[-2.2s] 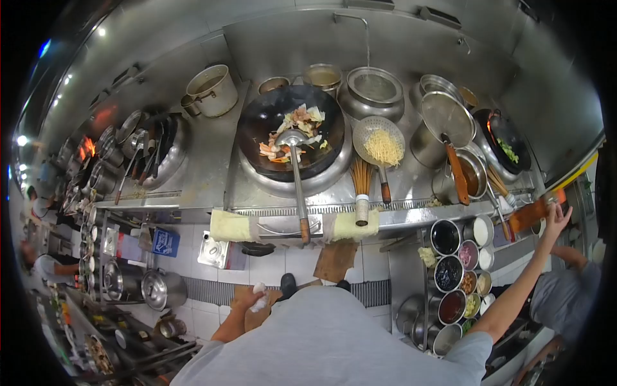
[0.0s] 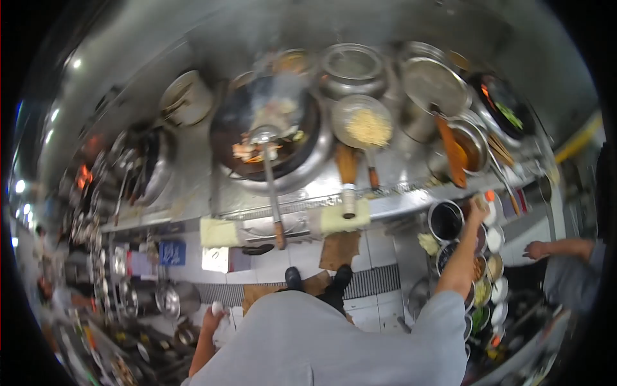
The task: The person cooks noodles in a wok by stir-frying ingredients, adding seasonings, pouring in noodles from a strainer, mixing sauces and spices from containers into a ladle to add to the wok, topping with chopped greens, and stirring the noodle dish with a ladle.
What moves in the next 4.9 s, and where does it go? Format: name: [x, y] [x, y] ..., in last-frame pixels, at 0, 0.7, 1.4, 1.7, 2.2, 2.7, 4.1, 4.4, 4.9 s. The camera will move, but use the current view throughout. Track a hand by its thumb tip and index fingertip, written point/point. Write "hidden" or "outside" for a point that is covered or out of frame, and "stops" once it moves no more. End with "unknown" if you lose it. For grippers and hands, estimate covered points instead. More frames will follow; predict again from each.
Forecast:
steel ladle with wooden grip: [271, 179] [291, 129] [260, 171] [291, 152] [279, 150] [276, 166] [181, 92] [176, 96] [180, 84]
black wok: [265, 127] [265, 127] [259, 132] [243, 153] [254, 129] [248, 143] [251, 125] stops
white cloth: [218, 310] [212, 224] [247, 177] [232, 214] [240, 175] [233, 183] hidden hidden [156, 257]
left hand: [222, 311]/[217, 308] [200, 213]/[214, 209] [245, 164]/[247, 162] [229, 198]/[232, 193] [239, 163]/[244, 165] [230, 173]/[231, 175] [181, 288]/[187, 289] [180, 288]/[188, 291] [153, 251]/[157, 250]
right hand: [473, 196]/[485, 198] [277, 171]/[287, 152] [261, 219]/[262, 189] [290, 206]/[285, 178] [279, 194]/[281, 169] [282, 208]/[279, 179] [162, 103]/[163, 104] [157, 98]/[158, 98] [152, 97]/[154, 99]

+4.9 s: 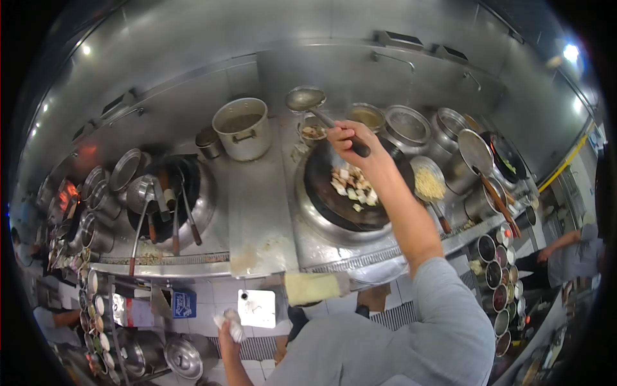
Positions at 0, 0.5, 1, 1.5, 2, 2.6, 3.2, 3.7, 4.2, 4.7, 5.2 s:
steel ladle with wooden grip: [320, 115] [415, 177] [408, 173] [436, 193] [491, 213] [528, 206] [442, 175] [426, 180] [417, 183] [451, 183] [483, 254]
white cloth: [232, 324] [367, 252] [360, 227] [366, 242] [441, 228] [457, 208] [404, 206] [371, 213] [376, 213] [405, 205] [444, 204]
perforated steel strainer: [427, 179] [427, 179] [427, 179] [427, 179] [427, 179] [444, 178] [398, 139] [352, 142] [342, 134] [371, 134] [432, 173]
pile of yellow noodles: [429, 184] [429, 184] [429, 184] [429, 184] [429, 184] [440, 184] [378, 151] [364, 186] stops
left hand: [228, 318]/[230, 315] [352, 237]/[369, 239] [361, 218]/[359, 214] [362, 228]/[369, 228] [443, 221]/[443, 221] [459, 203]/[459, 205] [404, 215]/[394, 199] [377, 219]/[363, 206] [386, 209]/[363, 199] [411, 202]/[402, 193] [447, 199]/[447, 200]
right hand: [339, 122]/[345, 127] [420, 202]/[420, 197] [414, 205]/[415, 188] [451, 223]/[450, 203] [487, 258]/[488, 253] [512, 249]/[513, 243] [444, 193]/[442, 191] [425, 209]/[425, 197] [420, 212]/[420, 197] [452, 220]/[455, 206] [481, 287]/[484, 281]

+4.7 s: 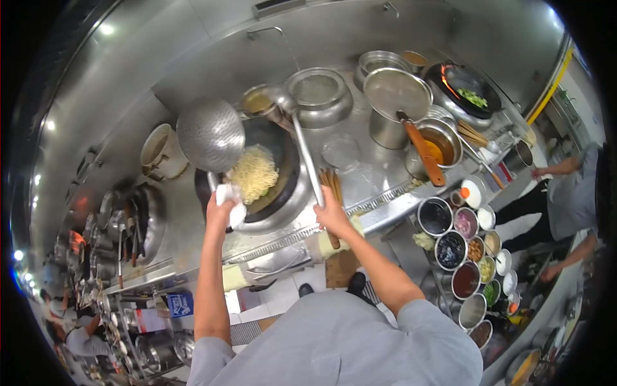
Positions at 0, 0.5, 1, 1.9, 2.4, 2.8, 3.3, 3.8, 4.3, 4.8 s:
steel ladle with wooden grip: [306, 154] [399, 236] [436, 269] [472, 261] [264, 203] [244, 184] [279, 213] [458, 309] [445, 302] [444, 303]
white cloth: [231, 202] [340, 174] [328, 217] [283, 320] [234, 315] [197, 314] [216, 299] [291, 324] [300, 333] [275, 313]
perforated steel strainer: [211, 134] [335, 136] [336, 144] stops
left hand: [235, 197]/[230, 189] [342, 167]/[345, 168] [327, 207]/[335, 207] [277, 312]/[289, 308] [228, 310]/[238, 305] [192, 308]/[197, 304] [208, 293]/[218, 287] [290, 316]/[299, 313] [300, 326]/[305, 320] [274, 306]/[281, 303]
right hand: [316, 201]/[321, 182] [395, 284]/[402, 274] [416, 298]/[424, 290] [456, 285]/[457, 278] [284, 228]/[278, 222] [256, 207]/[263, 193] [277, 250]/[285, 231] [435, 328]/[448, 315] [426, 319]/[440, 309] [430, 316]/[432, 313]

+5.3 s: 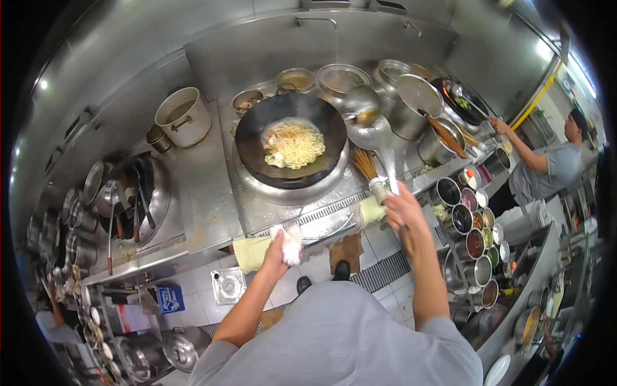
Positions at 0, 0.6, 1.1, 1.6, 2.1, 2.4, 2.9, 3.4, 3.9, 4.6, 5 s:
steel ladle with wooden grip: [384, 150] [322, 131] [341, 146] [436, 235] [491, 286] [508, 255] [464, 240] [471, 279] [446, 296] [380, 324] [390, 315]
white cloth: [289, 243] [288, 182] [286, 181] [311, 260] [441, 273] [502, 252] [457, 254] [466, 297] [445, 303] [384, 322] [392, 317]
orange-capped bottle of brown sauce: [509, 268] [509, 268] [509, 268] [509, 268] [509, 268] [509, 268] [509, 268] [508, 267] [523, 258] [412, 290] [428, 290]
left hand: [283, 227]/[296, 230] [283, 174]/[281, 175] [281, 173]/[282, 174] [305, 244]/[316, 246] [445, 260]/[446, 263] [508, 252]/[504, 249] [464, 258]/[458, 246] [473, 298]/[463, 288] [452, 303]/[446, 294] [390, 322]/[389, 319] [398, 317]/[397, 312]
right hand: [391, 192]/[389, 180] [326, 154]/[328, 145] [362, 177]/[361, 155] [424, 272]/[423, 263] [475, 320]/[473, 313] [498, 292]/[494, 280] [493, 297]/[506, 296] [505, 262]/[514, 267] [518, 263]/[529, 248] [427, 296]/[423, 283] [435, 301]/[438, 284]

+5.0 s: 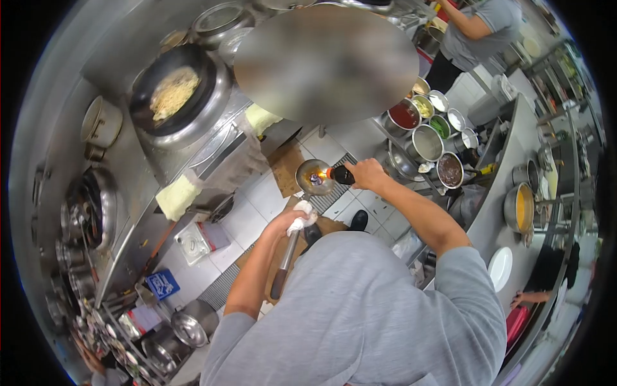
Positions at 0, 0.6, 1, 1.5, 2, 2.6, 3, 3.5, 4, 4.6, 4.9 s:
steel ladle with wooden grip: [300, 214] [354, 174] [407, 132] [412, 129] [421, 124] [367, 142] [312, 161] [332, 136] [385, 113] [396, 98] [399, 83]
white cloth: [303, 216] [349, 183] [404, 145] [411, 142] [421, 135] [366, 144] [313, 162] [329, 148] [378, 129] [394, 111] [396, 90]
orange-capped bottle of brown sauce: [340, 175] [403, 161] [487, 125] [464, 134] stops
dark bottle with blue cap: [469, 156] [469, 156] [469, 156] [469, 156] [468, 156] [462, 117] [370, 117] [392, 124] [500, 145] [473, 149] [473, 149]
left hand: [308, 214]/[311, 209] [356, 183]/[357, 178] [411, 144]/[403, 139] [419, 141]/[405, 136] [429, 132]/[415, 131] [375, 145]/[372, 138] [321, 162]/[318, 153] [337, 147]/[339, 141] [385, 127]/[378, 125] [401, 107]/[390, 108] [402, 88]/[397, 88]
right hand: [355, 186]/[351, 165] [398, 177]/[416, 155] [479, 125]/[499, 121] [459, 130]/[472, 132] [466, 152]/[481, 150] [454, 119]/[467, 105] [366, 122]/[361, 105] [384, 119]/[397, 100] [497, 135]/[511, 137] [488, 132]/[498, 132] [437, 90]/[436, 95]

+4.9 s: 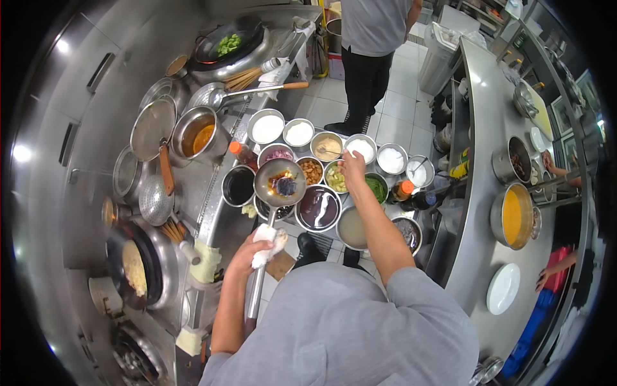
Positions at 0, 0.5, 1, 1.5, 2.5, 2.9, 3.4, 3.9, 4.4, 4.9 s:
steel ladle with wooden grip: [269, 227] [259, 204] [257, 196] [267, 192] [268, 193] [283, 180] [297, 188] [288, 189] [288, 184] [290, 181]
white cloth: [268, 243] [255, 220] [252, 213] [263, 208] [266, 207] [281, 190] [293, 199] [284, 201] [284, 195] [288, 189]
small metal spoon: [333, 152] [327, 142] [327, 143] [332, 149] [332, 154] [360, 127] [366, 145] [361, 151] [360, 157] [346, 150]
left hand: [271, 243]/[274, 228] [257, 219]/[261, 207] [255, 213]/[260, 203] [265, 208]/[268, 199] [270, 205]/[270, 196] [286, 189]/[290, 181] [298, 198]/[303, 190] [288, 200]/[292, 192] [289, 194]/[293, 186] [292, 189]/[298, 181]
right hand: [346, 148]/[350, 149] [330, 141]/[330, 141] [332, 142]/[331, 143] [343, 143]/[340, 146] [352, 149]/[346, 151] [374, 128]/[371, 129] [382, 141]/[380, 143] [379, 150]/[374, 151] [379, 160]/[372, 161] [376, 154]/[368, 154]

